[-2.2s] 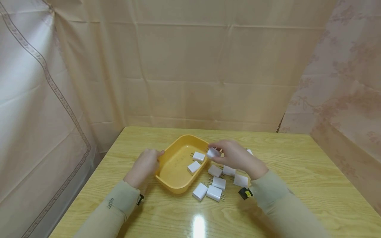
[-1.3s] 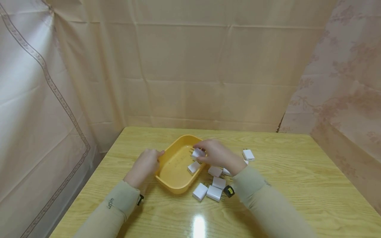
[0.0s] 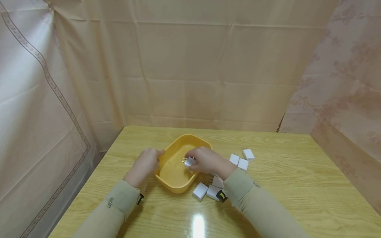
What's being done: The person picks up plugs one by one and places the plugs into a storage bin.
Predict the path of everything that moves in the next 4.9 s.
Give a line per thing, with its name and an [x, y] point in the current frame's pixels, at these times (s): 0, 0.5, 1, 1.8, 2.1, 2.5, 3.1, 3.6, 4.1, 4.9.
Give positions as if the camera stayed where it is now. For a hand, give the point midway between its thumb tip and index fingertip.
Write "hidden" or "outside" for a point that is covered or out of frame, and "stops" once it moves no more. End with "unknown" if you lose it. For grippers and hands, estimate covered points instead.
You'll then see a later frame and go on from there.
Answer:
white charger plug: [190, 162] [186, 177] stops
right hand: [187, 163] [187, 163] [188, 161] [202, 156] [209, 154] [218, 153] [232, 154] [240, 155] [242, 159] [241, 168]

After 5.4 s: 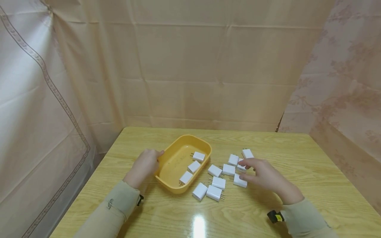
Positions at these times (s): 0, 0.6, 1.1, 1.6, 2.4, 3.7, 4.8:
white charger plug: [240, 181] [240, 181] [240, 179] [240, 179] [240, 179] [245, 167] [237, 159]
right hand: [240, 170] [237, 176] [236, 179] [236, 179] [236, 179] [242, 167] [235, 161]

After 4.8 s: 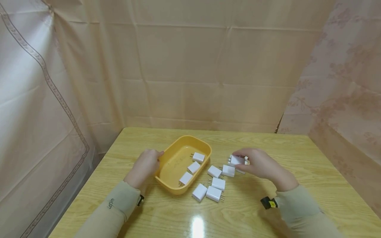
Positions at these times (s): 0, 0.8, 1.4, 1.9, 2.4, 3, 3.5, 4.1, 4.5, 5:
white charger plug: [237, 160] [220, 154] [206, 154] [196, 156] [193, 159] [190, 162] [191, 168] stops
right hand: [234, 162] [216, 156] [203, 155] [193, 157] [190, 160] [188, 162] unknown

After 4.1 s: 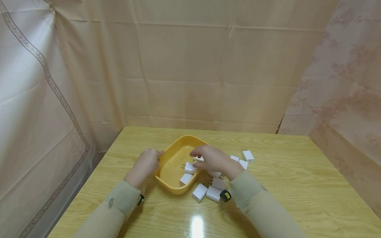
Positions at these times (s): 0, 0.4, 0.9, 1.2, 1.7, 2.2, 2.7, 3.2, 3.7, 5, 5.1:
right hand: [192, 160] [200, 158] [215, 157] [221, 157] [229, 157] [228, 159] [227, 163] [226, 168] [224, 172] [220, 182] [220, 182]

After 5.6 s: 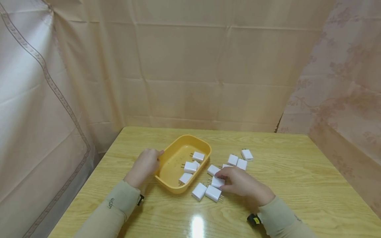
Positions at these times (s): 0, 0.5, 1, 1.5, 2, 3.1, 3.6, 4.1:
white charger plug: [218, 182] [218, 183] [218, 183] [219, 183] [220, 180] [223, 167] [223, 163] [219, 161]
right hand: [217, 183] [218, 183] [218, 184] [218, 183] [219, 181] [223, 167] [223, 165] [219, 163]

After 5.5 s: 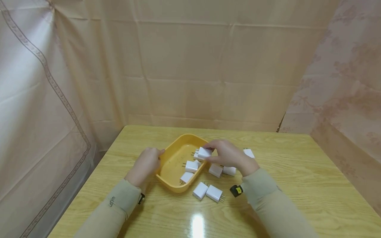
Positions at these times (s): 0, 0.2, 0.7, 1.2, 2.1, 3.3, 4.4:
white charger plug: [205, 153] [202, 153] [199, 153] [198, 153] [197, 157] stops
right hand: [204, 154] [202, 154] [199, 153] [198, 154] [197, 155] [203, 153] [217, 156]

